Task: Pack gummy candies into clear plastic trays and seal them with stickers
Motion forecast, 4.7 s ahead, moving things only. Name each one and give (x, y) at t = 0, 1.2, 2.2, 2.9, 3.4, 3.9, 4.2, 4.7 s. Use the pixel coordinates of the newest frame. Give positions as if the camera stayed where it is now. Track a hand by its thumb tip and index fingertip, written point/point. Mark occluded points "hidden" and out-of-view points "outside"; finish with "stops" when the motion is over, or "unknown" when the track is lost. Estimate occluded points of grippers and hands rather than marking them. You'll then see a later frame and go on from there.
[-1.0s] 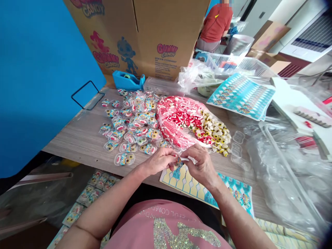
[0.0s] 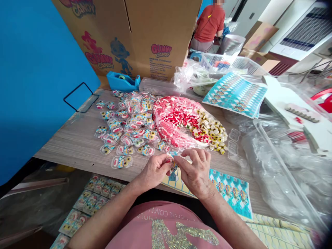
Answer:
gummy candy pack with blue sticker: (173, 165) (174, 161) (174, 163) (146, 121) (148, 120) hidden hidden hidden
clear plastic candy tray: (232, 147) (232, 147) (232, 147) (232, 147) (232, 147) (231, 145) (237, 147) (213, 172)
left hand: (174, 163)/(173, 169) (172, 163)/(164, 160) (176, 166)/(174, 162) (153, 126)/(151, 123) (150, 119)/(149, 113) (146, 143)/(148, 140) (171, 156)/(174, 156) (211, 169)/(212, 166)
right hand: (181, 159)/(174, 158) (175, 167)/(175, 168) (179, 171)/(177, 167) (182, 162)/(177, 152) (239, 155)/(234, 152) (232, 146)/(228, 147) (240, 149)/(235, 149) (214, 177)/(209, 179)

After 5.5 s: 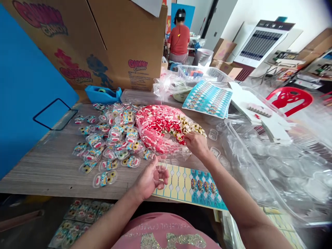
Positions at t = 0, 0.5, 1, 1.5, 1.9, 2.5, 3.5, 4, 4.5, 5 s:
clear plastic candy tray: (162, 173) (161, 168) (164, 167) (160, 166) (159, 162) (162, 157) (152, 165) (148, 173) (145, 180) (158, 176)
yellow eyeball gummy: hidden (180, 136) (178, 148) (177, 139) (171, 146) (160, 153) (150, 160) (146, 166) (143, 174) (154, 170)
yellow eyeball gummy: hidden hidden hidden hidden hidden (183, 140) (155, 161) (151, 168) (148, 176) (159, 173)
red and white teeth gummy: hidden hidden hidden hidden hidden hidden (152, 173) (148, 179) (144, 188) (154, 185)
left hand: (159, 157)/(166, 157) (158, 156)/(165, 155) (159, 154)/(169, 156) (162, 158)/(165, 160) (158, 151)/(163, 155) (167, 152)/(166, 154) (158, 161)/(157, 154) (152, 168)/(151, 162) (150, 175)/(148, 170) (163, 174)/(157, 166)
right hand: (187, 138)/(184, 139) (179, 139)/(180, 141) (176, 149)/(176, 149) (175, 141)/(173, 141) (170, 145)/(169, 148) (181, 140)/(182, 144) (160, 171)/(154, 171) (175, 170)/(170, 162) (188, 168)/(185, 163) (222, 164)/(217, 164)

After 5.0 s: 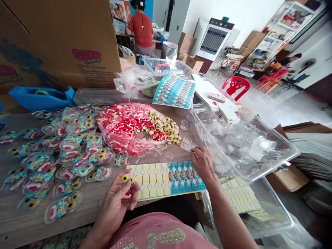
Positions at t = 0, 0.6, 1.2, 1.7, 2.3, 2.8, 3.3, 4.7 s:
clear plastic candy tray: (128, 186) (124, 184) (129, 186) (140, 173) (132, 171) (130, 172) (136, 176) (149, 179)
yellow eyeball gummy: (125, 178) (122, 177) (127, 179) (137, 166) (128, 165) (127, 167) (135, 169) (148, 173)
yellow eyeball gummy: (132, 181) (128, 179) (133, 181) (143, 167) (133, 165) (132, 167) (139, 170) (152, 175)
red and white teeth gummy: (127, 195) (124, 192) (129, 194) (141, 180) (133, 179) (130, 181) (135, 184) (146, 186)
clear plastic tray lid: hidden hidden (197, 152) (185, 156) (150, 163) (144, 166) (138, 172) (149, 178)
left hand: (135, 181)/(130, 172) (132, 179)/(128, 172) (137, 183)/(132, 173) (148, 169)/(142, 160) (139, 168)/(135, 157) (138, 171)/(134, 160) (126, 162)/(145, 161) (150, 189)/(149, 162)
right hand: (193, 152)/(190, 153) (195, 147)/(191, 146) (197, 156)/(195, 158) (185, 162)/(182, 163) (148, 174)/(150, 155) (153, 170)/(144, 171) (141, 170)/(142, 175) (151, 170)/(150, 168)

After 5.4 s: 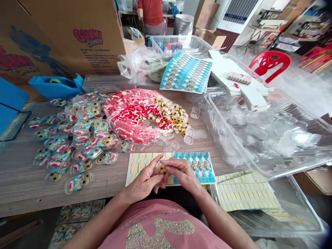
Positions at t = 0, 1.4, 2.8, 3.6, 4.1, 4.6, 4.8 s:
clear plastic candy tray: (162, 172) (163, 154) (169, 158) (165, 157) (151, 153) (139, 150) (136, 152)
clear plastic tray lid: (162, 171) (163, 152) (169, 156) (166, 155) (151, 153) (139, 149) (136, 151)
blue cartoon sticker: (176, 167) (176, 167) (179, 167) (231, 146) (169, 119) (156, 119) (147, 122)
left hand: (164, 175)/(162, 154) (166, 154)/(168, 150) (172, 161)/(175, 155) (171, 160)/(171, 154) (153, 161)/(151, 157) (134, 153)/(139, 150) (131, 154)/(135, 151)
right hand: (166, 169)/(160, 164) (177, 156)/(172, 153) (183, 161)/(179, 156) (217, 150)/(220, 149) (159, 150)/(170, 122) (145, 144)/(159, 118) (143, 146)/(152, 123)

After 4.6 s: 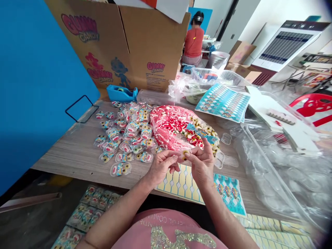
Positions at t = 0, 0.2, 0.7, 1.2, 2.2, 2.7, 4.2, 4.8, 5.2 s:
clear plastic candy tray: (181, 156) (177, 157) (172, 162) (172, 164) (171, 164) (170, 165) (171, 170) (170, 163) (164, 155)
clear plastic tray lid: (181, 156) (177, 156) (172, 162) (172, 163) (171, 163) (170, 164) (171, 169) (170, 162) (164, 154)
blue cartoon sticker: (202, 134) (193, 135) (176, 161) (175, 166) (173, 167) (172, 167) (173, 172) (173, 164) (169, 154)
left hand: (179, 157)/(180, 156) (174, 158)/(176, 157) (173, 159)/(174, 161) (173, 160)/(174, 161) (172, 161)/(172, 163) (169, 165)/(171, 167) (172, 173)/(173, 168) (170, 166)/(169, 162) (164, 155)/(163, 156)
right hand: (188, 153)/(203, 134) (184, 154)/(195, 137) (176, 160)/(176, 162) (176, 162)/(176, 164) (174, 161)/(174, 165) (177, 164)/(178, 156) (172, 172)/(173, 177) (172, 164)/(174, 166) (175, 157)/(179, 154)

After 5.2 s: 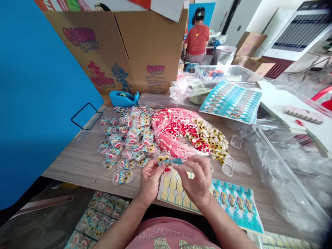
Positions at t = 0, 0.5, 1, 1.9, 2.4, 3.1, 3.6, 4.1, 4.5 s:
clear plastic candy tray: (165, 163) (166, 159) (168, 164) (181, 196) (177, 181) (134, 120) (140, 111) hidden hidden
clear plastic tray lid: (165, 163) (166, 158) (168, 163) (181, 195) (177, 180) (134, 119) (140, 111) hidden hidden
blue cartoon sticker: (171, 162) (171, 158) (170, 165) (180, 197) (177, 184) (135, 123) hidden hidden hidden
clear plastic candy tray: (228, 165) (228, 165) (228, 165) (228, 165) (228, 165) (225, 164) (225, 163) (185, 182) (162, 181)
left hand: (165, 163)/(164, 164) (167, 161)/(166, 158) (169, 169)/(171, 166) (172, 195)/(176, 188) (175, 187)/(176, 186) (140, 118)/(136, 121) (142, 109)/(141, 108) (184, 176)/(188, 169) (167, 172)/(166, 169)
right hand: (177, 165)/(181, 163) (175, 161)/(174, 161) (177, 165)/(173, 163) (188, 199)/(175, 194) (181, 185)/(175, 186) (228, 165)/(224, 164) (228, 161)/(226, 162) (188, 181)/(184, 184) (210, 166)/(208, 169)

